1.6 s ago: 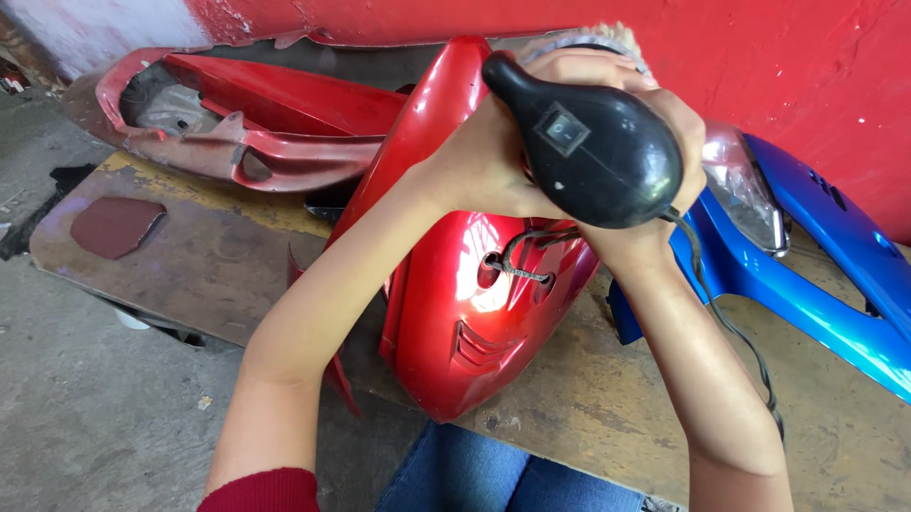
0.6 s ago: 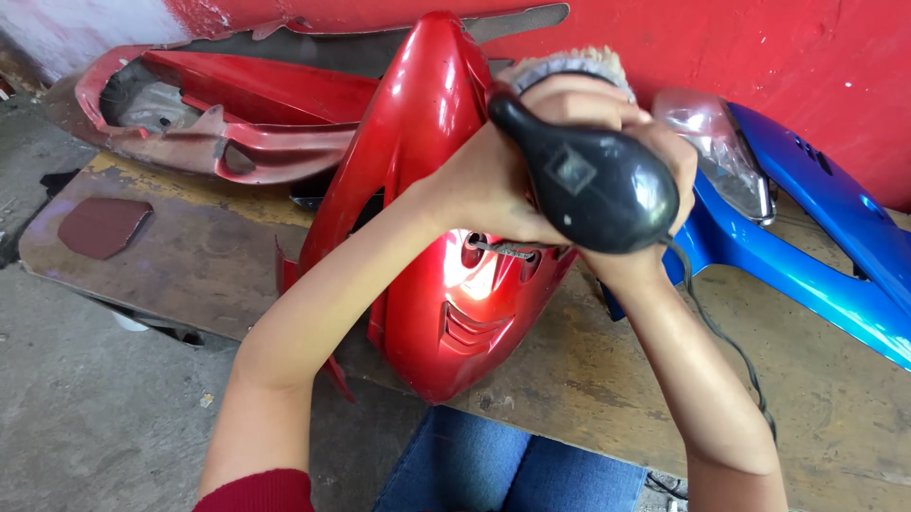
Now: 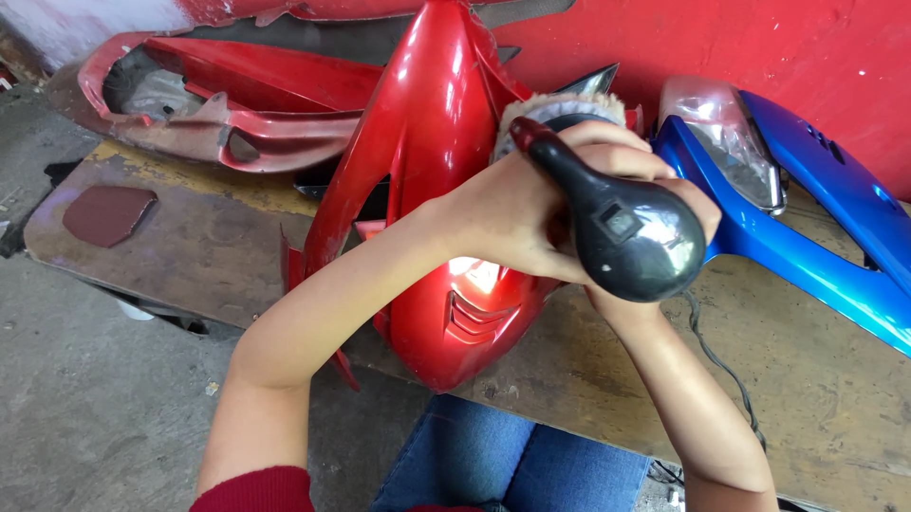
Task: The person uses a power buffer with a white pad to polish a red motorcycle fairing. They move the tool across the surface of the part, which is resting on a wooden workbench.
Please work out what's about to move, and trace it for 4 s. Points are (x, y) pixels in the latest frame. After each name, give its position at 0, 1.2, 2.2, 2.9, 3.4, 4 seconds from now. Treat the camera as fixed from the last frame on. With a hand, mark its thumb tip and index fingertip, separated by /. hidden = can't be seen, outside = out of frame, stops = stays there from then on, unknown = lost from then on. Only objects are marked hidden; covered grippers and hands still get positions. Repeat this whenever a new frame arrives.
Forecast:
left hand: (599, 274)/(638, 180) (528, 260)/(545, 154) (489, 233)/(478, 133) (433, 242)/(412, 133) (432, 257)/(407, 146) (431, 294)/(403, 199)
right hand: (571, 200)/(630, 182) (503, 215)/(548, 171) (446, 181)/(524, 116) (397, 198)/(454, 136) (400, 206)/(446, 153) (401, 241)/(441, 201)

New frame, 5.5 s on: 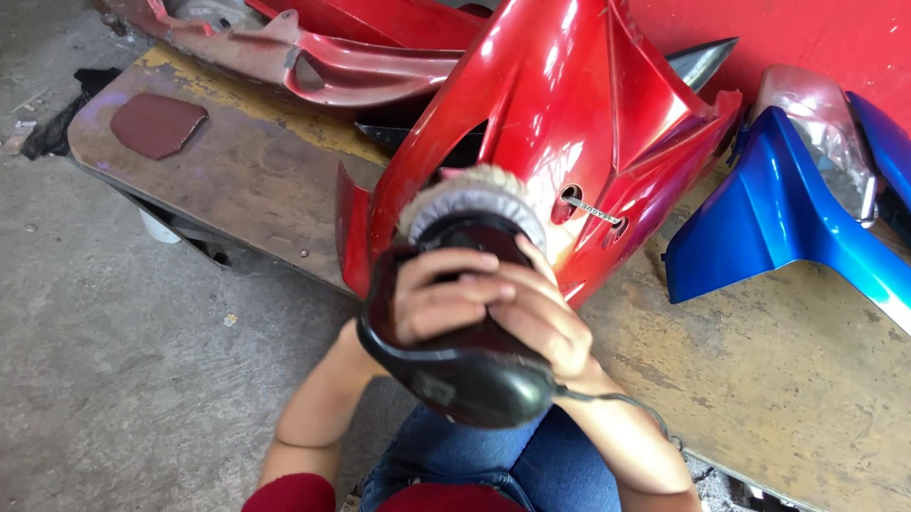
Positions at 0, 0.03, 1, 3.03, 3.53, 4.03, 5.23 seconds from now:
left hand: (488, 336)/(479, 309) (490, 342)/(482, 318) (555, 429)/(563, 406) (643, 431)/(669, 399) (664, 414)/(697, 387) (666, 406)/(712, 368) (674, 397)/(714, 324)
right hand: (486, 330)/(501, 309) (490, 340)/(505, 319) (540, 381)/(558, 391) unknown

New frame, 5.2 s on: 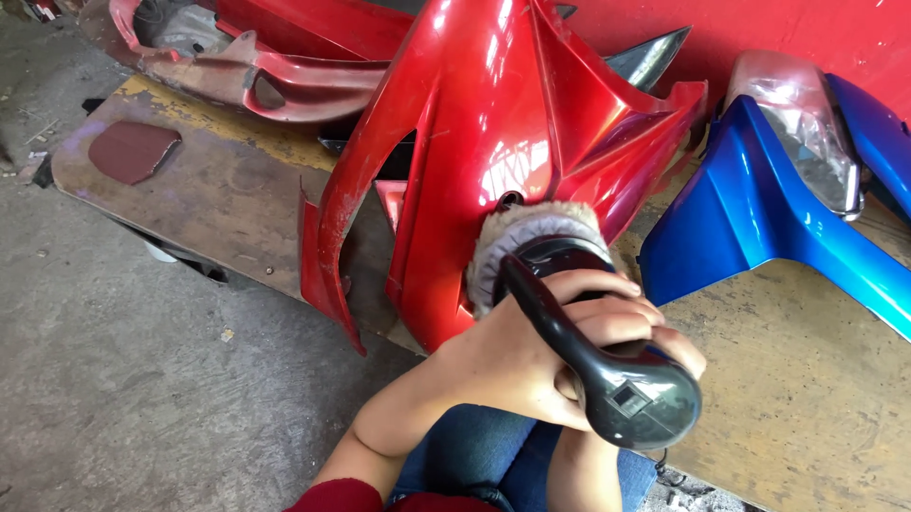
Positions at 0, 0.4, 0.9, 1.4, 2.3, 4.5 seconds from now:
left hand: (622, 412)/(652, 336) (625, 375)/(676, 272) (599, 323)/(648, 227) (643, 320)/(706, 225) (656, 264)/(721, 149) (787, 121)/outside
right hand: (634, 372)/(667, 335) (636, 312)/(692, 277) (585, 246)/(676, 237) (612, 238)/(687, 227) (639, 187)/(734, 166) (728, 70)/(784, 23)

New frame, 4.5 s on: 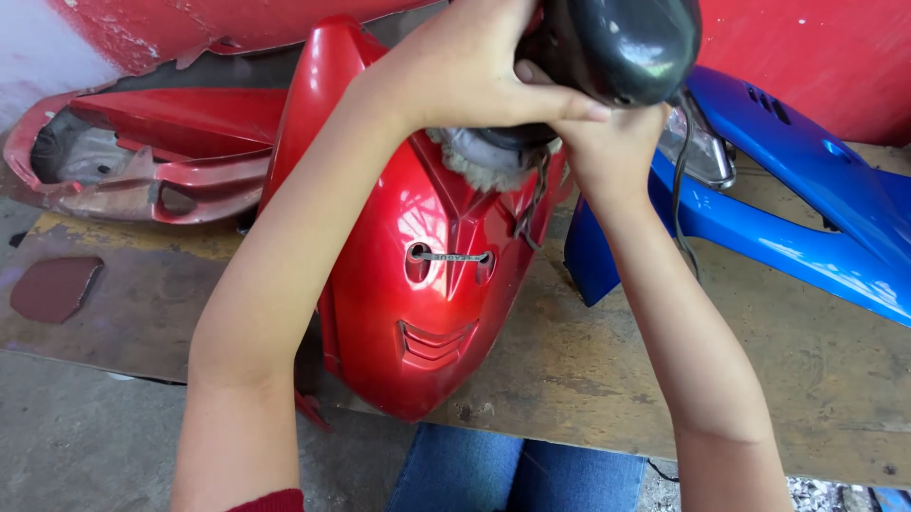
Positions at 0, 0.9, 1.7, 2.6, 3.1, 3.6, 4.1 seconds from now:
left hand: (586, 132)/outside (666, 214)/(695, 119) (638, 272)/(655, 182) (566, 331)/(576, 247) (553, 358)/(601, 269) (584, 378)/(631, 297) (566, 427)/(619, 351)
right hand: (537, 96)/(570, 46) (628, 181)/(662, 155) (608, 229)/(638, 207) (549, 265)/(628, 241) (540, 272)/(602, 264) (572, 304)/(626, 290) (563, 349)/(586, 330)

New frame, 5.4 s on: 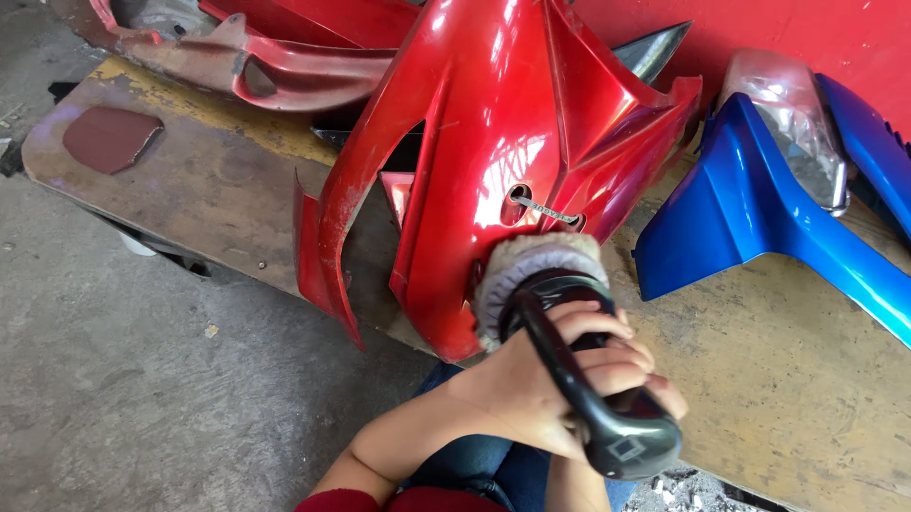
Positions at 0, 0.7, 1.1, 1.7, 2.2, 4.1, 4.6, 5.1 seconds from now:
left hand: (618, 451)/(642, 387) (585, 451)/(608, 390) (566, 464)/(588, 395) (499, 457)/(487, 418) (413, 451)/(397, 446) (573, 415)/(568, 417) (620, 430)/(653, 394) (673, 431)/(713, 374)
right hand: (609, 407)/(622, 405) (594, 374)/(611, 379) (574, 378)/(613, 389) (516, 392)/(540, 407) (467, 435)/(475, 428) unknown

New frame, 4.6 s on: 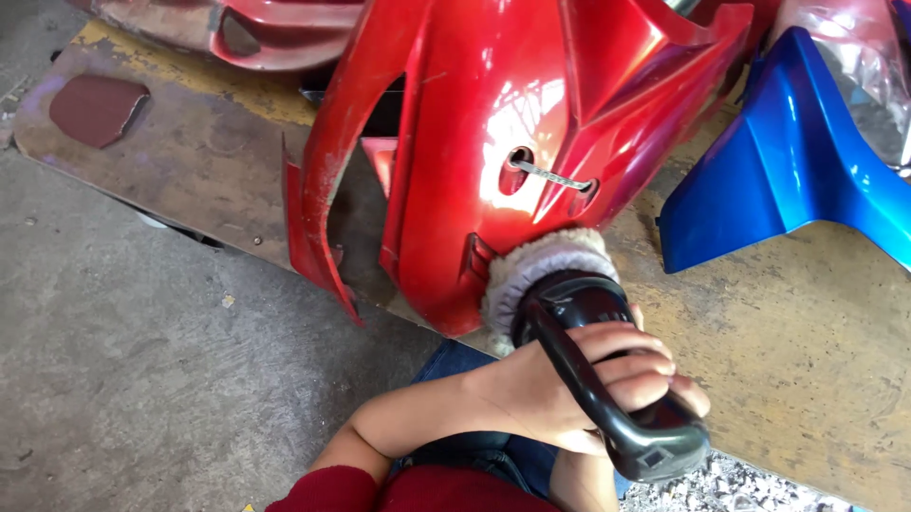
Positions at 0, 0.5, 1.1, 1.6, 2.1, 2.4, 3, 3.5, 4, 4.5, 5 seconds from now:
left hand: (625, 428)/(663, 392) (688, 430)/(738, 369) (713, 399)/(778, 318) (714, 377)/(795, 292) (711, 370)/(798, 292) (729, 367)/(848, 270) (697, 338)/(800, 234) (741, 309)/(842, 188) (803, 306)/outside (839, 305)/outside (861, 298)/outside

